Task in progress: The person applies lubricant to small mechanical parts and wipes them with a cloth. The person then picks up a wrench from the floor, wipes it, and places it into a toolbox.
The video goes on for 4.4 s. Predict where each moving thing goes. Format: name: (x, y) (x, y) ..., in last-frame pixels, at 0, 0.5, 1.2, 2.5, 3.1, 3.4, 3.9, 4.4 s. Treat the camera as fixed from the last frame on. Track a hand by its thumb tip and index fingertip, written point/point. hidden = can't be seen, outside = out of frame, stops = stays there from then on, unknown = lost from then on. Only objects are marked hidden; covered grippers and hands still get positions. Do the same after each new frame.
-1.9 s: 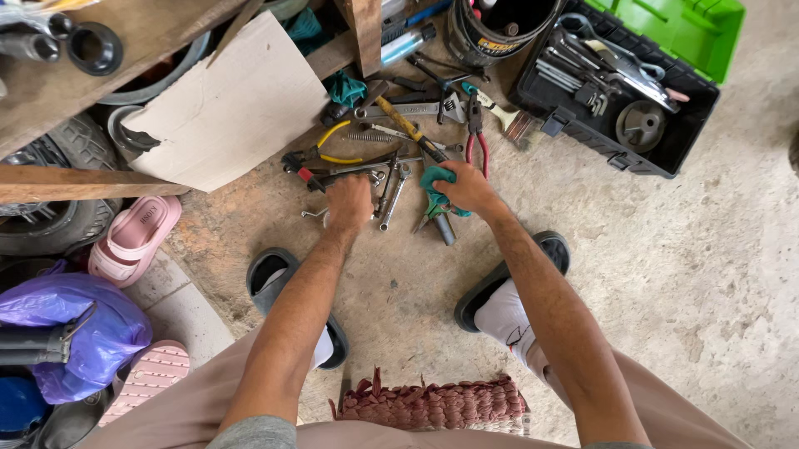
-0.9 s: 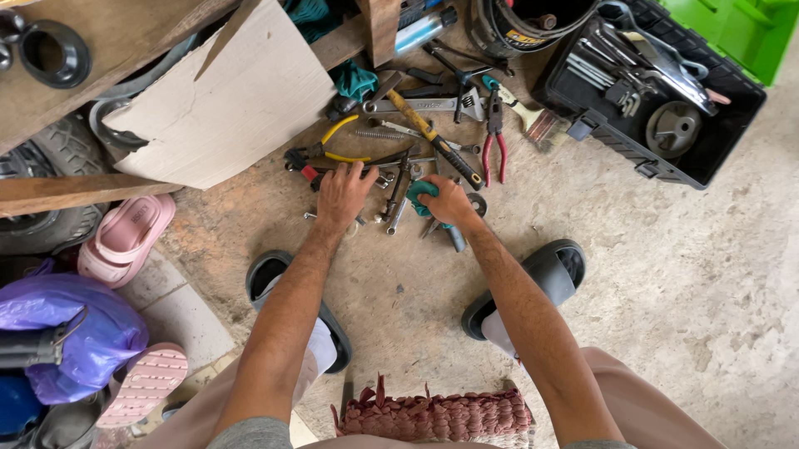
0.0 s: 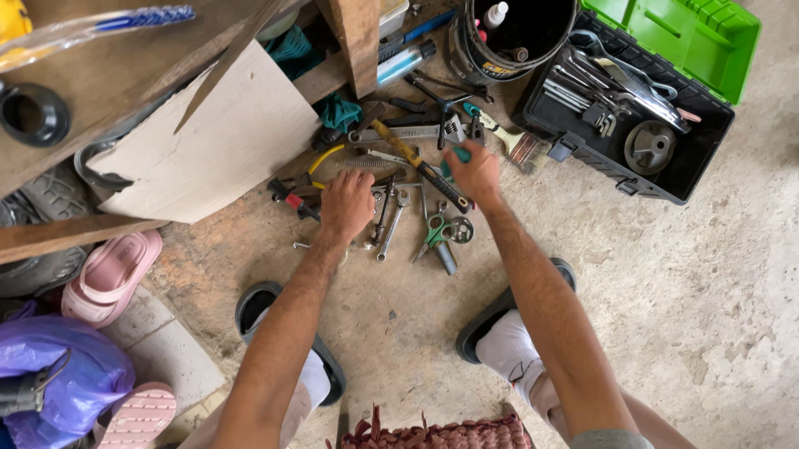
teal cloth: (456, 157) (468, 151) (489, 141) (788, 209) outside hidden (650, 306) outside
silver combination wrench: (378, 182) (395, 178) (440, 158) (617, 239) (701, 247) (611, 276) (568, 289) (580, 207)
left hand: (368, 193)/(368, 184) (394, 178)/(392, 175) (447, 171)/(438, 168) (662, 328)/(668, 301) (680, 355)/(594, 316) (648, 373)/(626, 309) (593, 381)/(548, 332) (498, 336)/(454, 300)
right hand: (447, 151)/(453, 151) (478, 100)/(478, 98) (490, 130)/(496, 124) outside outside unknown

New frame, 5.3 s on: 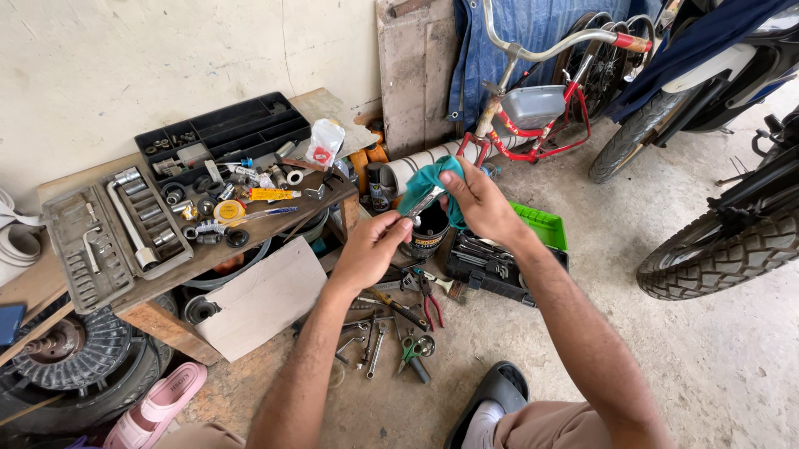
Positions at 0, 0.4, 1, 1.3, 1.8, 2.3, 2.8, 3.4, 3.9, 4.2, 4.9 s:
teal cloth: (431, 185) (438, 203) (469, 174) (431, 178) (445, 195) (454, 208) (455, 182) (420, 194) (407, 196) (396, 259) (409, 245)
silver combination wrench: (421, 206) (426, 212) (417, 193) (426, 202) (427, 213) (438, 215) (448, 207) (421, 223) (387, 188) hidden hidden
left hand: (409, 222)/(406, 241) (412, 226)/(406, 240) (404, 216)/(402, 228) (420, 222)/(417, 232) (411, 228)/(406, 253) (422, 232)/(420, 257) (432, 231)/(435, 254) (420, 227)/(421, 247) (387, 199)/(379, 209) (392, 209)/(395, 208) (392, 222)/(384, 221)
right hand: (445, 176)/(438, 183) (462, 189)/(455, 186) (481, 162)/(460, 144) (454, 154)/(433, 159) (443, 174)/(463, 185) (452, 167)/(474, 188) (485, 151)/(473, 165) (428, 189)/(414, 201) (413, 204)/(409, 207) (392, 249)/(392, 232) (419, 241)/(415, 226)

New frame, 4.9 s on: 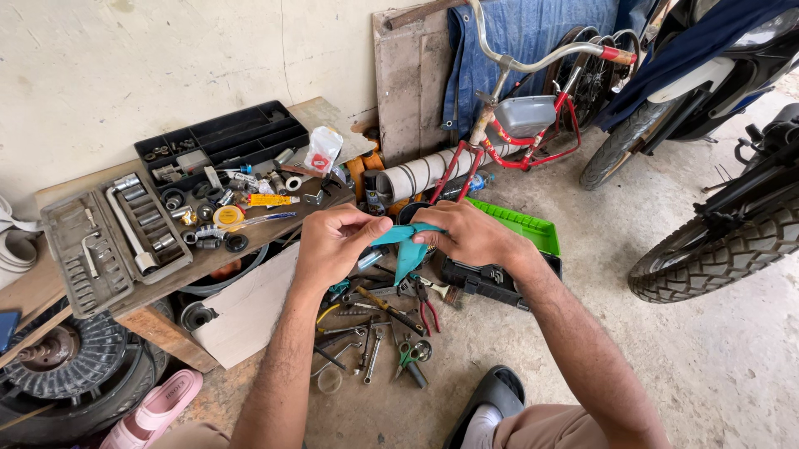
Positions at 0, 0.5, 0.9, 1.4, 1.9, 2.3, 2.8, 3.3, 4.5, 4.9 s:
teal cloth: (407, 247) (429, 242) (456, 214) (424, 199) (424, 196) (466, 174) (460, 175) (460, 195) (389, 237) (406, 236)
silver combination wrench: hidden hidden (393, 213) (423, 170) (447, 172) (440, 208) (421, 206) (417, 212) (378, 223) (375, 215)
left hand: (390, 224)/(382, 224) (397, 228)/(394, 229) (353, 212)/(352, 213) (391, 213)/(394, 207) (410, 229)/(413, 231) (418, 236)/(418, 237) (386, 233)/(387, 230) (381, 226)/(380, 222) (382, 229)/(382, 223) (353, 210)/(355, 206)
right hand: (416, 242)/(413, 228) (424, 239)/(429, 223) (464, 198)/(469, 196) (442, 189)/(421, 200) (435, 189)/(419, 201) (477, 157)/(466, 169) (457, 175)/(449, 168) (456, 165)/(469, 188) (399, 236)/(395, 216) (417, 224)/(415, 212)

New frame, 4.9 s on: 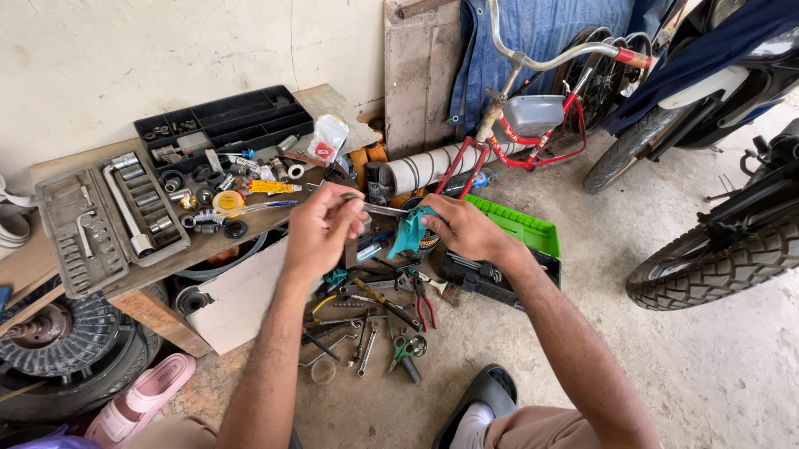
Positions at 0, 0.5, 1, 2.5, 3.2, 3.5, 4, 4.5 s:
teal cloth: (411, 232) (420, 226) (420, 224) (417, 218) (403, 242) (406, 244) (419, 227) (465, 194)
silver combination wrench: (381, 210) (378, 207) (380, 202) (368, 205) (383, 207) (400, 211) (437, 272) (437, 257)
left hand: (360, 203)/(361, 199) (344, 195)/(348, 192) (357, 200)/(358, 195) (357, 202)/(362, 192) (395, 218)/(398, 229) (400, 222)/(413, 221) (430, 254)/(435, 234) (441, 267)/(450, 253)
right hand: (423, 221)/(422, 208) (430, 226)/(419, 206) (438, 223)/(429, 201) (431, 199)/(418, 209) (401, 230)/(412, 213) (405, 225)/(414, 207) (414, 205)/(430, 213) (466, 166)/(469, 165)

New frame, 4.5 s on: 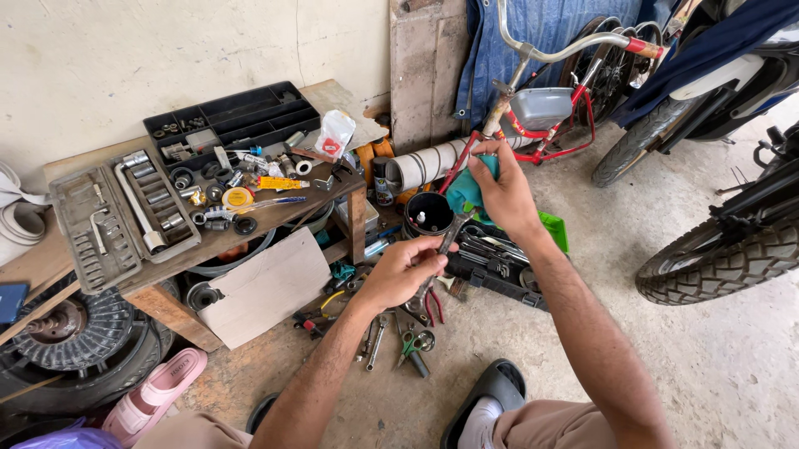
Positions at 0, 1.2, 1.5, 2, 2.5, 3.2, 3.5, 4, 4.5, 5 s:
teal cloth: (471, 186) (460, 243) (491, 254) (521, 250) (521, 246) (508, 255) (506, 259) (513, 253) (505, 236) (458, 238)
silver combination wrench: (442, 249) (450, 256) (466, 263) (494, 245) (497, 234) (493, 240) (491, 243) (491, 241) hidden hidden
left hand: (447, 260)/(456, 246) (443, 262)/(450, 249) (459, 272)/(463, 259) (485, 248)/(487, 242) (480, 235)/(485, 233) (473, 241)/(473, 241) (470, 241)/(471, 240) (471, 237)/(474, 235) (511, 251)/(504, 226) (461, 242)/(457, 228)
right hand: (472, 158)/(474, 157) (458, 220)/(491, 236) (488, 230)/(513, 258) (514, 249)/(508, 238) (518, 242)/(517, 240) (507, 249)/(508, 243) (508, 250)/(508, 245) (512, 246)/(516, 241) (502, 228)/(504, 225) (469, 234)/(465, 230)

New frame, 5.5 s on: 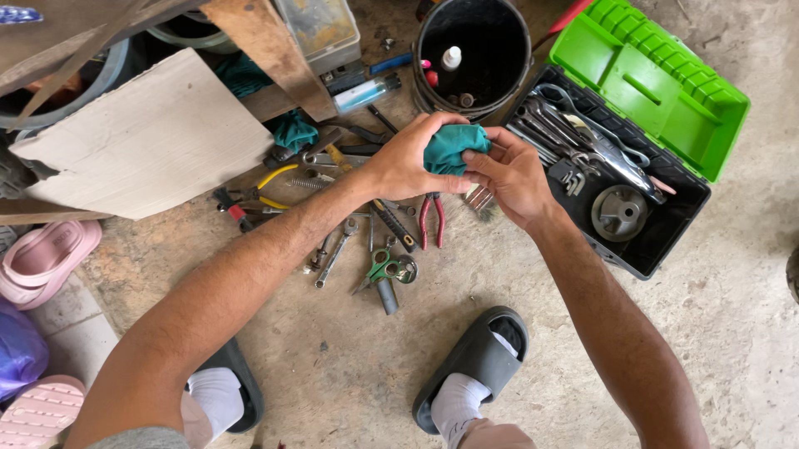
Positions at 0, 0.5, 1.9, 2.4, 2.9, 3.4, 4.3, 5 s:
teal cloth: (454, 148) (361, 136) (219, 175) (227, 193) (257, 191) (233, 250) outside hidden
long dark ring wrench: hidden hidden (292, 210) (307, 203) (303, 208) (207, 229) hidden hidden
left hand: (466, 190)/(465, 123) (359, 139)/(362, 129) (214, 174)/(219, 169) (224, 192)/(227, 187) (261, 194)/(250, 184) (246, 290)/(216, 232) outside unknown
right hand: (470, 155)/(467, 137) (413, 172)/(407, 150) (317, 204)/(314, 192) (333, 194)/(336, 186) (345, 195)/(348, 193) (290, 234)/(291, 226) unknown

